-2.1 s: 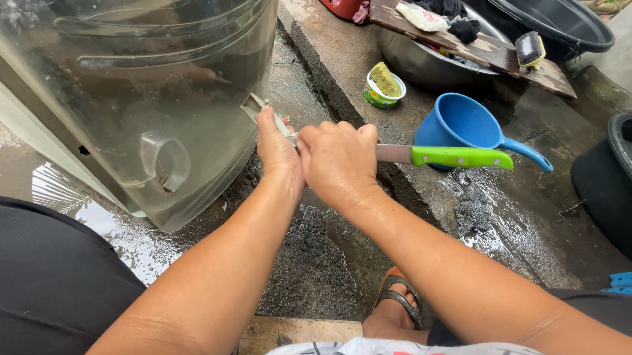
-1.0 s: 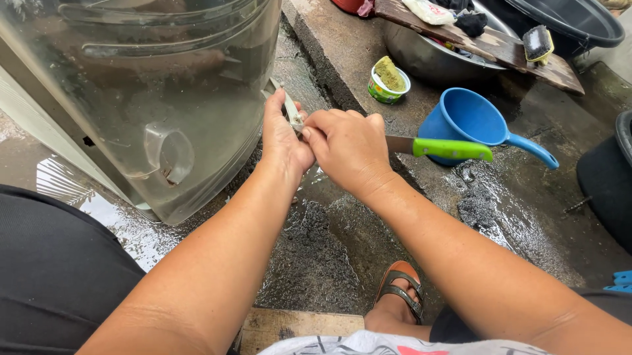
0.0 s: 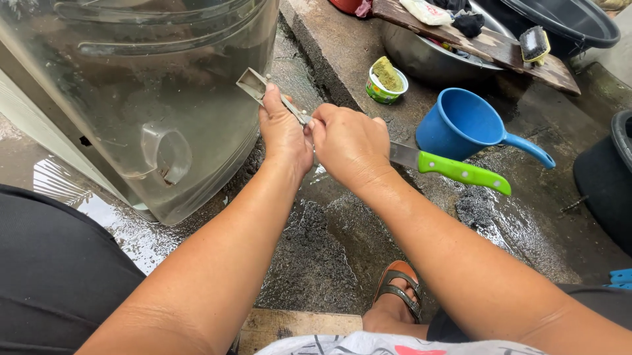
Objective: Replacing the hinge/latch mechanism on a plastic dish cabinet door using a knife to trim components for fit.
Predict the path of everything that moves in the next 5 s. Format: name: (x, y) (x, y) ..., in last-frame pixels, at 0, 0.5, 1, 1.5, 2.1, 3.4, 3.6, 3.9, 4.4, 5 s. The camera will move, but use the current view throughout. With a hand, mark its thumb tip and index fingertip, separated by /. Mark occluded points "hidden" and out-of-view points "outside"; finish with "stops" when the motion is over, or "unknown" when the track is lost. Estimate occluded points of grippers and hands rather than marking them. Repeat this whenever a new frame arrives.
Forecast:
white plastic latch piece: (275, 96) (283, 102) (312, 111) (312, 109) (315, 104) stops
green-handled knife: (417, 160) (411, 153) (428, 99) (429, 112) (432, 111) (441, 116) (440, 118) (434, 122) (441, 120) (438, 115)
left hand: (266, 84)/(284, 96) (267, 84)/(288, 99) (309, 102)/(315, 117) (314, 107)/(317, 113) (317, 100)/(321, 107) (324, 107)/(326, 111) (322, 103)/(325, 109) (322, 105)/(324, 111) (319, 103)/(322, 108) (310, 91)/(319, 106)
right hand: (311, 124)/(318, 128) (302, 133)/(307, 129) (326, 124)/(328, 121) (320, 120)/(329, 120) (322, 119)/(328, 121) (332, 111)/(338, 113) (333, 107)/(340, 109) (329, 114)/(334, 116) (331, 112)/(337, 114) (328, 109)/(336, 111)

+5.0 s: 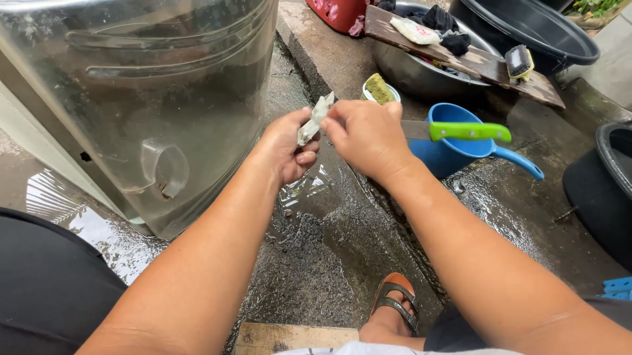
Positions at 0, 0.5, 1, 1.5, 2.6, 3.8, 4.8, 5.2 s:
white plastic latch piece: (315, 119) (310, 138) (319, 126) (320, 131) (318, 138) (325, 133) (316, 142) (311, 137)
green-handled knife: (429, 130) (425, 126) (428, 137) (453, 127) (450, 122) (443, 138) (430, 152) (426, 146)
left hand: (306, 107)/(314, 121) (314, 126)/(314, 132) (315, 112)/(320, 128) (325, 114)/(336, 125) (321, 123)/(336, 118) (327, 120)/(340, 122) (314, 121)/(329, 130) (310, 123)/(320, 124)
right hand: (323, 124)/(331, 127) (319, 137)/(329, 139) (339, 123)/(342, 123) (352, 107)/(358, 111) (342, 114)/(350, 120) (343, 118)/(351, 123) (336, 128)/(344, 129) (330, 126)/(342, 123)

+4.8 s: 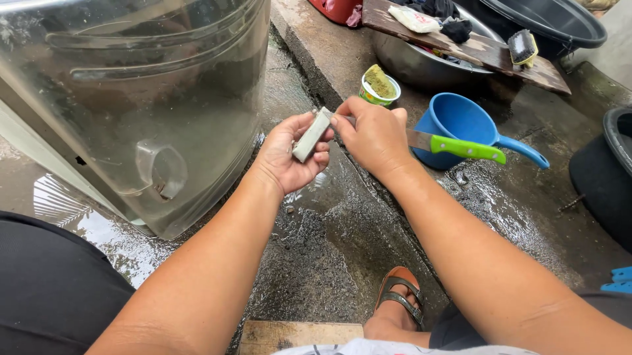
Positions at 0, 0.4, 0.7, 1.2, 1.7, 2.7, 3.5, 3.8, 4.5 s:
white plastic latch piece: (313, 135) (308, 130) (310, 126) (314, 122) (324, 122) (327, 127) (325, 127) (331, 125) (320, 129)
green-handled knife: (430, 143) (425, 137) (421, 138) (422, 134) (447, 124) (456, 141) (464, 144) (473, 145) (457, 139)
left hand: (310, 114)/(325, 123) (306, 116)/(317, 117) (307, 114)/(318, 115) (313, 107)/(322, 107) (321, 109)/(329, 110) (328, 113)/(339, 114) (325, 109)/(343, 111) (330, 110)/(343, 113) (320, 116)/(328, 120)
right hand: (332, 121)/(341, 122) (326, 119)/(338, 115) (321, 124)/(333, 121) (314, 139)/(328, 132) (342, 105)/(358, 100) (355, 112)/(370, 110) (361, 112)/(375, 111) (362, 108)/(375, 107) (341, 113)/(353, 115)

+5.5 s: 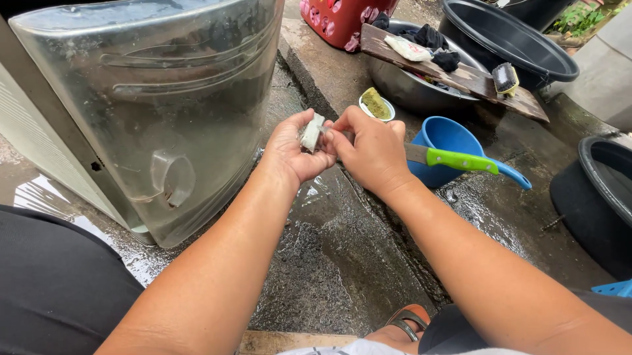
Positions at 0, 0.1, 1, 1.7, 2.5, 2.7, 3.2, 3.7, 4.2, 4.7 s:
white plastic latch piece: (312, 132) (308, 135) (321, 132) (319, 136) (318, 134) (319, 131) (320, 133) (324, 134) (328, 139) (322, 145)
green-handled knife: (426, 156) (423, 152) (431, 152) (419, 141) (416, 139) (417, 152) (415, 144) (421, 148) (436, 160) (417, 156)
left hand: (307, 108)/(320, 119) (308, 111)/(321, 120) (313, 114)/(330, 120) (314, 122)/(329, 126) (319, 125)/(329, 125) (319, 124)/(325, 123) (322, 124)/(329, 126) (322, 119)/(327, 127) (326, 118)/(330, 132) (327, 120)/(330, 133)
right hand: (329, 137)/(338, 134) (317, 149)/(327, 145) (330, 139)/(339, 138) (323, 155)/(329, 152) (323, 159)/(330, 155) (330, 144)/(340, 141) (326, 151)/(332, 147) (332, 142)/(340, 139) (356, 124)/(363, 125) (329, 149)/(335, 146)

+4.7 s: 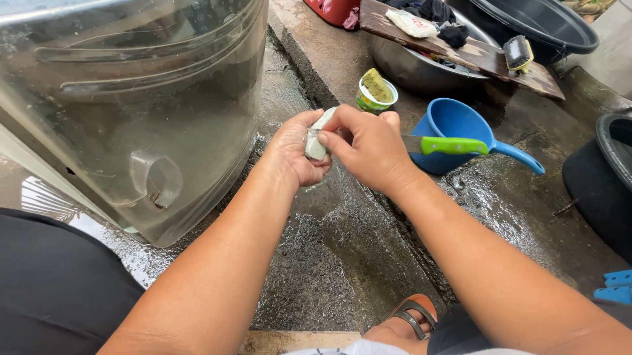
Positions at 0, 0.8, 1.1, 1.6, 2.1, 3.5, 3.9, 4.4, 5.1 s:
white plastic latch piece: (317, 134) (326, 123) (355, 120) (397, 143) (462, 144) (589, 193) (579, 167) (381, 144) (315, 150)
green-handled knife: (422, 145) (436, 146) (447, 174) (459, 206) (510, 214) outside (631, 241) (437, 179) (377, 180)
blue plastic water dipper: (454, 133) (454, 133) (454, 133) (454, 133) (486, 156) outside outside (569, 114) (448, 120)
left hand: (321, 107)/(326, 120) (300, 98)/(327, 116) (360, 90)/(360, 119) (406, 118)/(400, 133) (481, 122)/(468, 138) (623, 175)/(610, 191) (608, 146)/(595, 161) (392, 124)/(384, 137) (323, 128)/(323, 146)
right hand: (324, 140)/(330, 137) (334, 131)/(346, 129) (364, 117)/(368, 107) (485, 153)/(522, 147) (486, 168)/(491, 181) outside outside (527, 151)/(521, 175) (377, 124)/(372, 131)

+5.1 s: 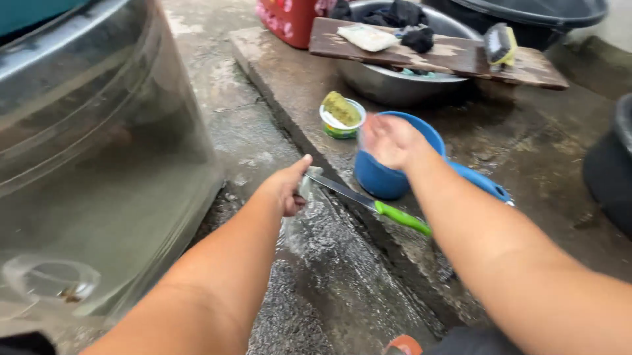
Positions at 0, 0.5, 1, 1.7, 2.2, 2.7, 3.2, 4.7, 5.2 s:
white plastic latch piece: (307, 182) (301, 185) (270, 172) (215, 188) (273, 160) (348, 175) (345, 188) (363, 175) (370, 162)
green-handled knife: (375, 206) (372, 190) (349, 177) (243, 196) (299, 191) (382, 199) (465, 235) (508, 259) (508, 259)
blue plastic water dipper: (395, 161) (395, 161) (395, 161) (395, 161) (395, 161) (395, 161) (395, 161) (395, 161) (436, 165)
left hand: (312, 159)/(314, 177) (307, 164)/(303, 175) (272, 152)/(275, 167) (209, 191)/(216, 192) (260, 184)/(264, 184) (328, 180)/(339, 187) (338, 187)/(344, 194) (359, 160)/(358, 169) (371, 167)/(363, 166)
right hand: (370, 145)/(368, 152) (402, 130)/(393, 138) (286, 165)/(302, 183) (204, 173)/(212, 182) (281, 145)/(287, 153) (354, 155)/(354, 159) (416, 236)/(429, 224) (350, 159)/(369, 149) (429, 184)/(418, 172)

